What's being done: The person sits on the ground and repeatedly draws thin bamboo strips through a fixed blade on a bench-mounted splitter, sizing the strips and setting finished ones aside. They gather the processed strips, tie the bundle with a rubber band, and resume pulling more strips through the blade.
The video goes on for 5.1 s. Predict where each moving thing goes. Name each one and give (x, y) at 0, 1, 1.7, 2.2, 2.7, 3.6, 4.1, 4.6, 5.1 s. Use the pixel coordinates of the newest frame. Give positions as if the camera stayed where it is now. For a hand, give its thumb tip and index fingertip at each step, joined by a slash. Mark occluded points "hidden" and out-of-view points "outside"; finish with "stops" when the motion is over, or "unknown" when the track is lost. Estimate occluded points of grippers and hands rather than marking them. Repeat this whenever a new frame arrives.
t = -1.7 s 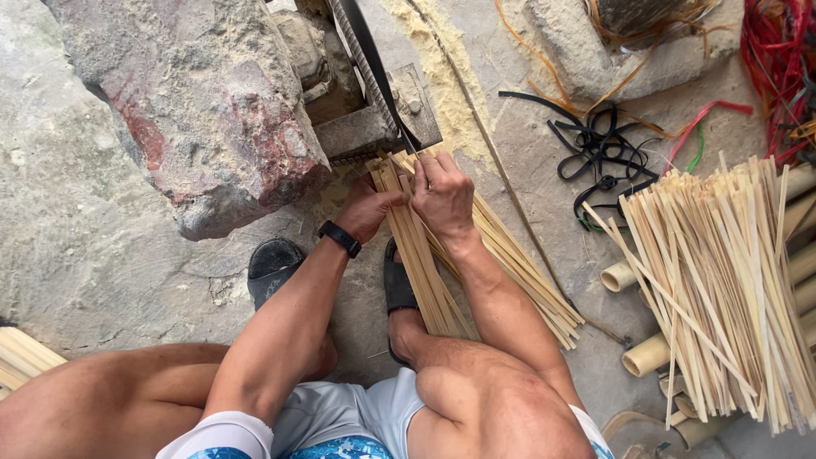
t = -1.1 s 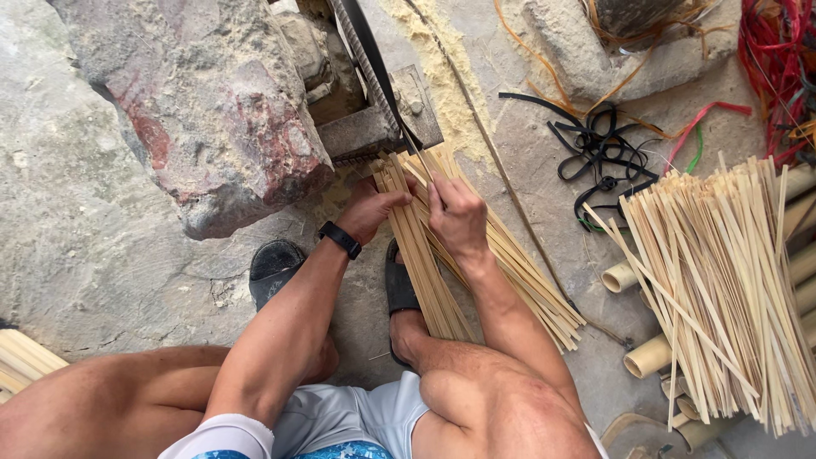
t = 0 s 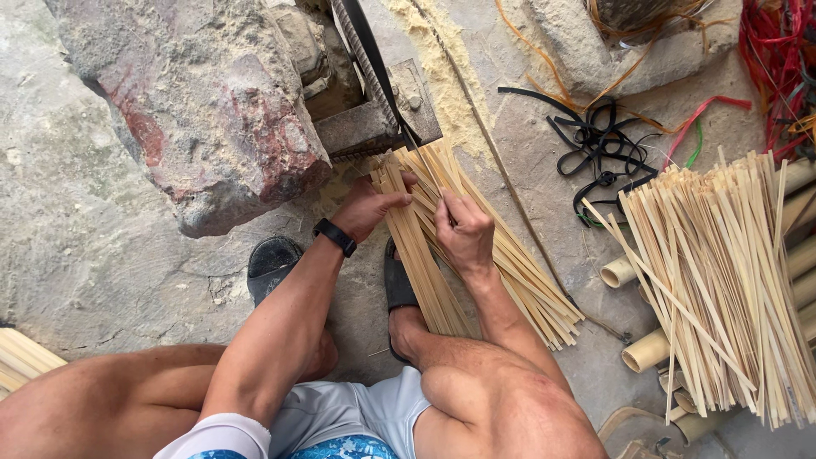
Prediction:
right hand: (442, 200)/(441, 189) (442, 188)/(439, 182) (449, 210)/(456, 200) (419, 163)/(420, 162) (439, 184)/(436, 181) (426, 167)/(426, 170) (441, 206)/(436, 203) (448, 206)/(457, 197) (422, 160)/(422, 162)

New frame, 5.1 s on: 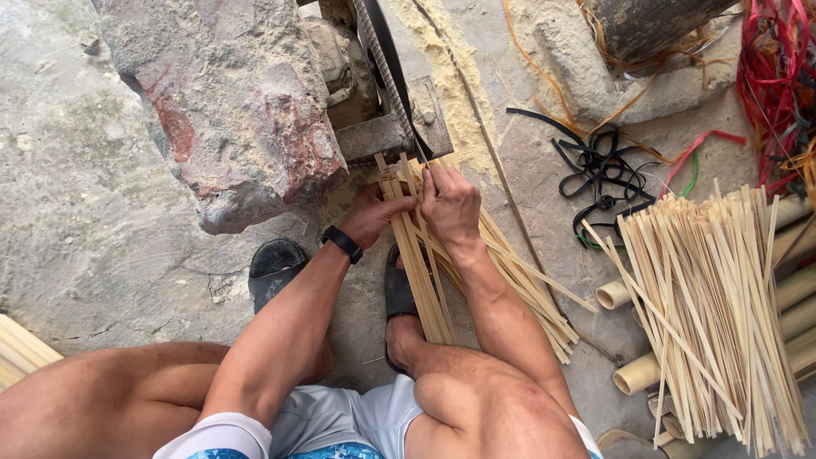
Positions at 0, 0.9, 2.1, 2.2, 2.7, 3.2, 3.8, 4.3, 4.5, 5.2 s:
left hand: (416, 198)/(417, 187) (423, 199)/(420, 186) (421, 196)/(420, 184) (415, 196)/(420, 187) (426, 195)/(426, 182) (423, 194)/(423, 187) (415, 193)/(419, 185) (422, 210)/(424, 193) (414, 220)/(421, 207) (416, 195)/(416, 181)
right hand: (428, 172)/(428, 175) (443, 203)/(442, 199) (433, 192)/(434, 183) (427, 177)/(428, 173) (449, 213)/(446, 213) (445, 224)/(459, 214) (426, 174)/(427, 180) (443, 203)/(443, 197) (428, 179)/(429, 174) (433, 184)/(433, 191)

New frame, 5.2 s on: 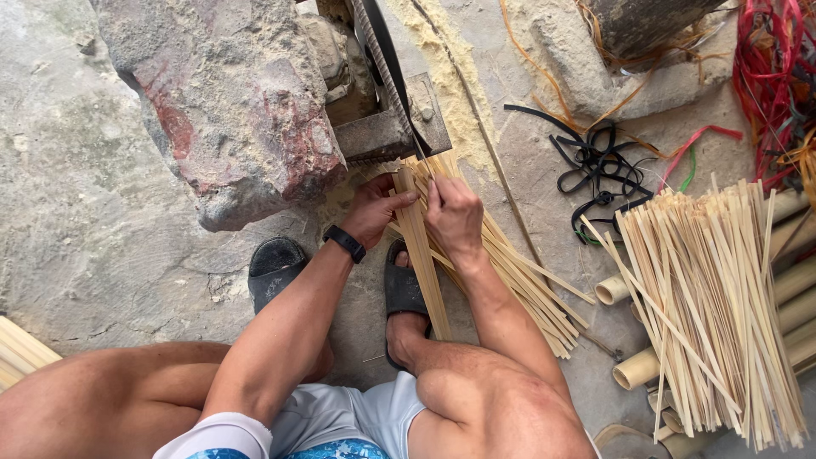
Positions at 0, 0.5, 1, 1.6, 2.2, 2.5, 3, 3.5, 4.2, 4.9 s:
large bundle of bamboo strips: (497, 260) (497, 260) (497, 260) (497, 260) (497, 260) (497, 260) (497, 260) (497, 260) (486, 260) (460, 265)
left hand: (414, 192)/(415, 179) (426, 195)/(425, 180) (418, 194)/(418, 183) (413, 189)/(418, 179) (417, 184)/(423, 176) (417, 182)/(419, 179) (416, 210)/(422, 199) (434, 198)/(437, 191) (416, 207)/(421, 206) (457, 278)/(484, 261)
right hand: (432, 182)/(432, 188) (438, 227)/(434, 219) (431, 179)/(431, 182) (428, 175)/(427, 177) (439, 196)/(437, 190) (432, 184)/(431, 186) (431, 182)/(432, 180) (442, 233)/(443, 225) (448, 250)/(469, 234) (494, 303)/(457, 286)

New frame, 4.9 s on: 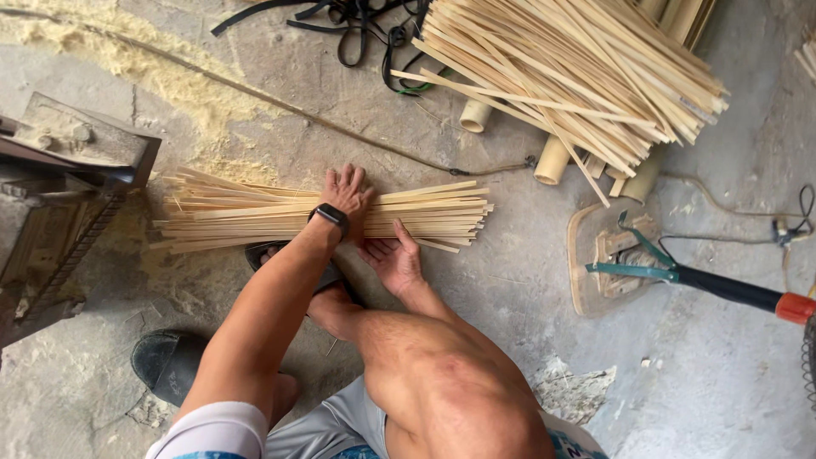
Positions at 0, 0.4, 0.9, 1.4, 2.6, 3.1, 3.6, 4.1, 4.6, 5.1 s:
large bundle of bamboo strips: (329, 214) (332, 225) (361, 210) (423, 92) (190, 257) (238, 283) (304, 254) (308, 261) (307, 261) (299, 257)
left hand: (363, 213)/(372, 179) (355, 255)/(362, 206) (362, 211)/(374, 182) (422, 207)/(364, 47) unknown
right hand: (397, 213)/(368, 220) (400, 211)/(372, 215) (400, 202)/(383, 187) (379, 136)/(380, 95) (295, 206)/(313, 121) (286, 275)/(272, 197) (311, 270)/(311, 226) (298, 221)/(300, 218) (242, 176)/(250, 175) (279, 202)/(275, 188)

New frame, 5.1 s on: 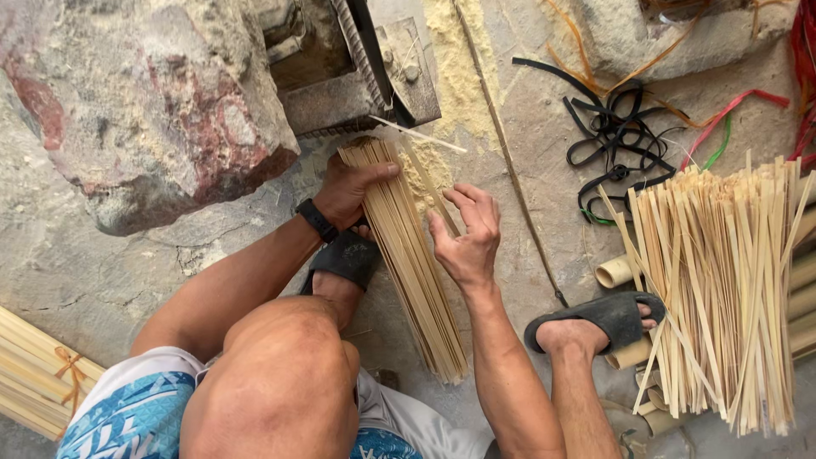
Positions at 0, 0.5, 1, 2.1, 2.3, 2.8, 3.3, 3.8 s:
large bundle of bamboo strips: (405, 255) (407, 259) (400, 257) (393, 277) (402, 273) (407, 263) stops
thin bamboo strip: (431, 189) (461, 259) (461, 259) (461, 259) (461, 259) hidden hidden hidden
short bamboo splinter: (418, 134) (418, 134) (397, 166) hidden hidden hidden hidden hidden
left hand: (393, 169)/(389, 153) (391, 172)/(392, 159) (386, 173)/(387, 159) (373, 206)/(382, 176) (389, 192)/(394, 171) (395, 179)/(396, 165) (389, 171)/(387, 156) (397, 168)/(395, 151)
right hand: (432, 206)/(441, 195) (423, 219)/(422, 213) (412, 155)/(411, 156) (784, 156)/(738, 159) outside (423, 229)/(423, 216) (412, 158)/(411, 151) (429, 203)/(426, 198)

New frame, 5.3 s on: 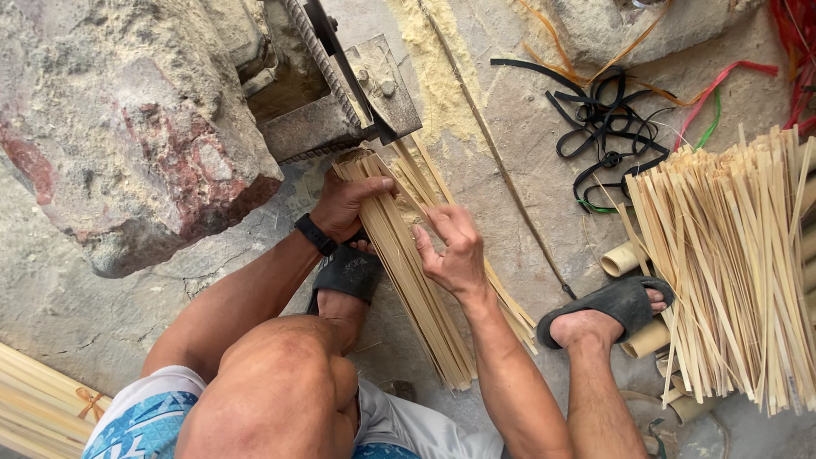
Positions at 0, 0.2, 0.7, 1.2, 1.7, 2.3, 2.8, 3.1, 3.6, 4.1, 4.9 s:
right hand: (430, 218)/(432, 203) (424, 195)/(419, 184) (424, 214)/(428, 195) (430, 207)/(431, 202) (401, 168)/(403, 170) (396, 170)/(396, 161) (413, 215)/(413, 205) (393, 165)/(392, 154) (412, 226)/(411, 218) (421, 211)/(420, 206) (419, 195)/(420, 196)

